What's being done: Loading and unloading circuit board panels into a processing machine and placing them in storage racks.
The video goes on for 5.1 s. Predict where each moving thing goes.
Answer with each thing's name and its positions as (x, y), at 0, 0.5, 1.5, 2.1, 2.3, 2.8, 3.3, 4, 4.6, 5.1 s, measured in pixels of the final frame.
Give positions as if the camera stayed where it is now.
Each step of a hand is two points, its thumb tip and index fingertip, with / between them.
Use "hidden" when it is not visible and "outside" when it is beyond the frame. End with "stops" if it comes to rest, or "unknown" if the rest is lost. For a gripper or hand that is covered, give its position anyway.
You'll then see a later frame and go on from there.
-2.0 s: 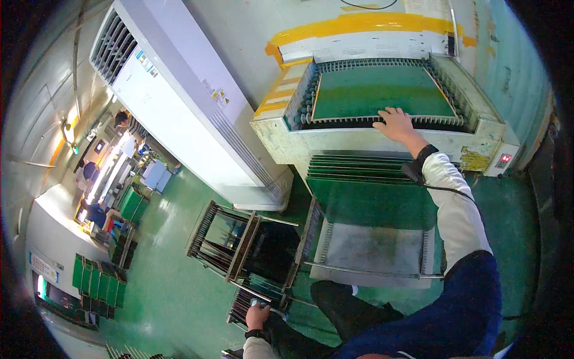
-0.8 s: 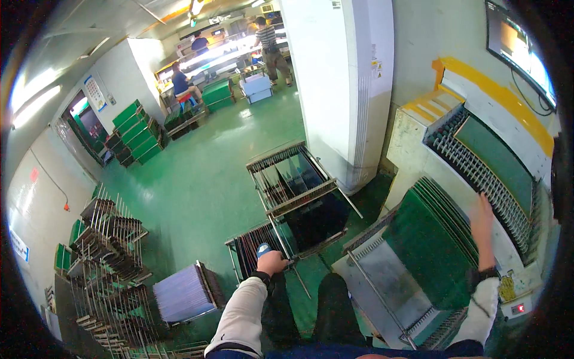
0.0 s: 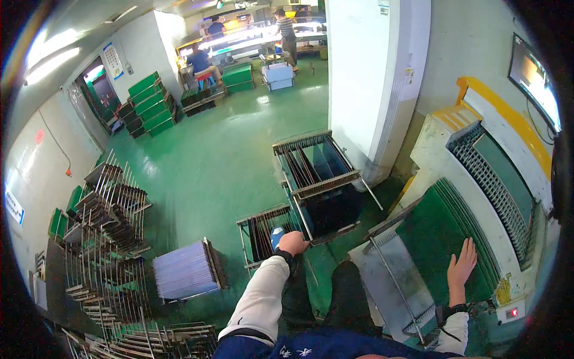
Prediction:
right hand: (456, 257)/(467, 241) (467, 252)/(472, 247) (462, 255)/(470, 250) stops

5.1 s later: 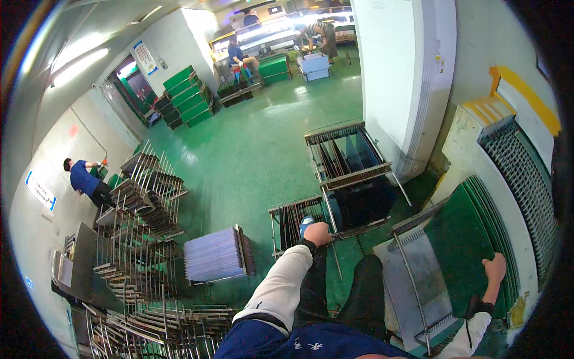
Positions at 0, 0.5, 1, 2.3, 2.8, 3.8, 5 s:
green circuit board panel: (461, 249) (458, 250) (458, 249) (513, 221) (547, 204) (546, 188) (536, 170)

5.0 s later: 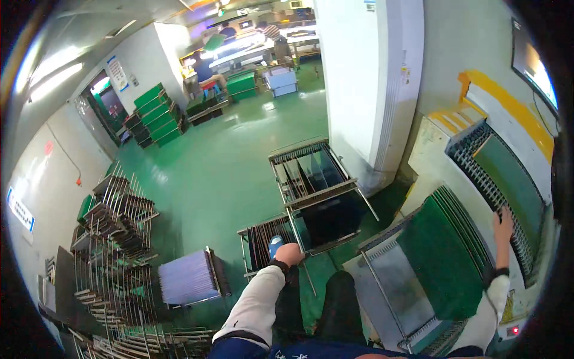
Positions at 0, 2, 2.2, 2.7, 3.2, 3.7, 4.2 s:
right hand: (495, 216)/(503, 207) (457, 262)/(468, 253) stops

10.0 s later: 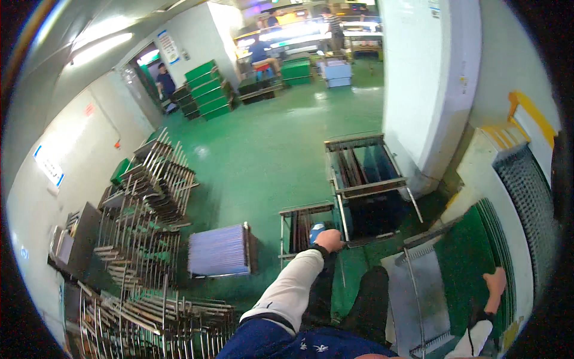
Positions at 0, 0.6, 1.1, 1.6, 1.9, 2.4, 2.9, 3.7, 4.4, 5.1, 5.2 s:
green circuit board panel: (465, 267) (466, 273) (514, 250) (547, 212) (544, 225) (545, 221) (547, 201) stops

